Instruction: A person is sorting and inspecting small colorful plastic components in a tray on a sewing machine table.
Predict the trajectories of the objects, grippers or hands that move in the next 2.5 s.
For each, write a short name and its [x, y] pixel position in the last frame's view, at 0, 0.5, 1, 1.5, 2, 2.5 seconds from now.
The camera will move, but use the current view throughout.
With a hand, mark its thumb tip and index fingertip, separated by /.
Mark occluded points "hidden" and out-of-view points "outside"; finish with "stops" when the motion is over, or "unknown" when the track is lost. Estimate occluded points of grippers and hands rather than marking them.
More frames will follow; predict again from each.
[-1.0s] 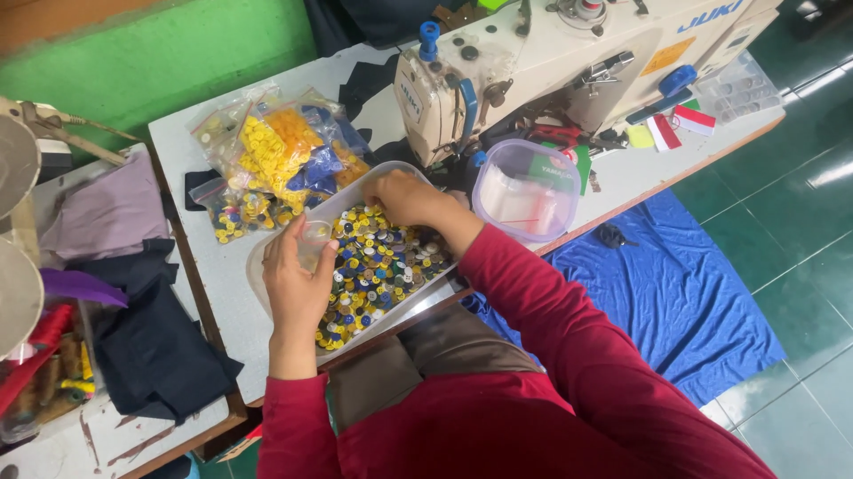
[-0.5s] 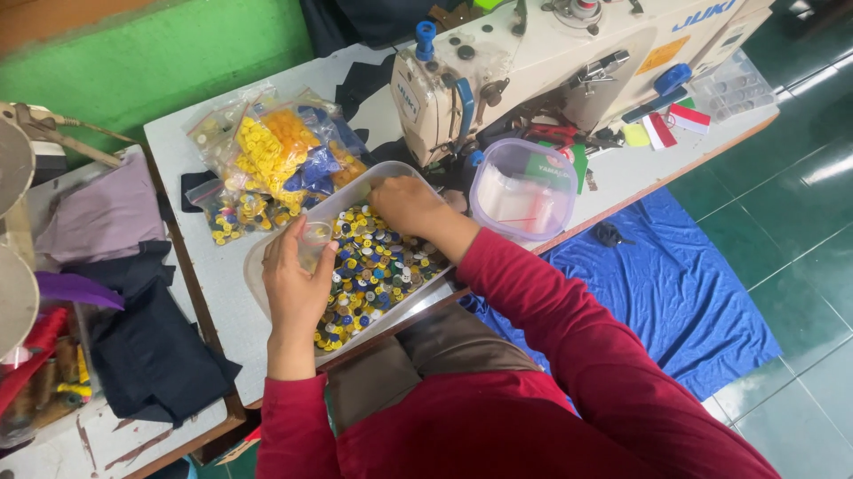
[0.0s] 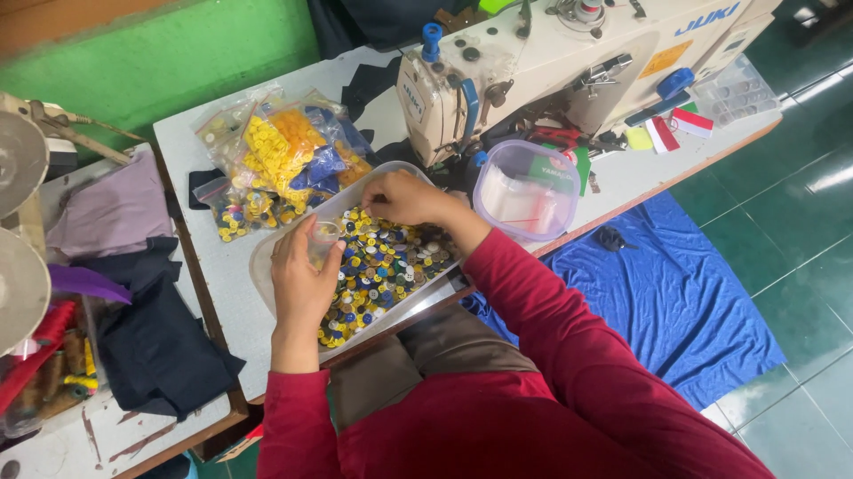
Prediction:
right hand: [364, 208]/[363, 208] [335, 234]/[329, 230] [381, 200]/[372, 202] [378, 213]/[372, 213] [373, 210]/[365, 208] [334, 201]/[325, 199]

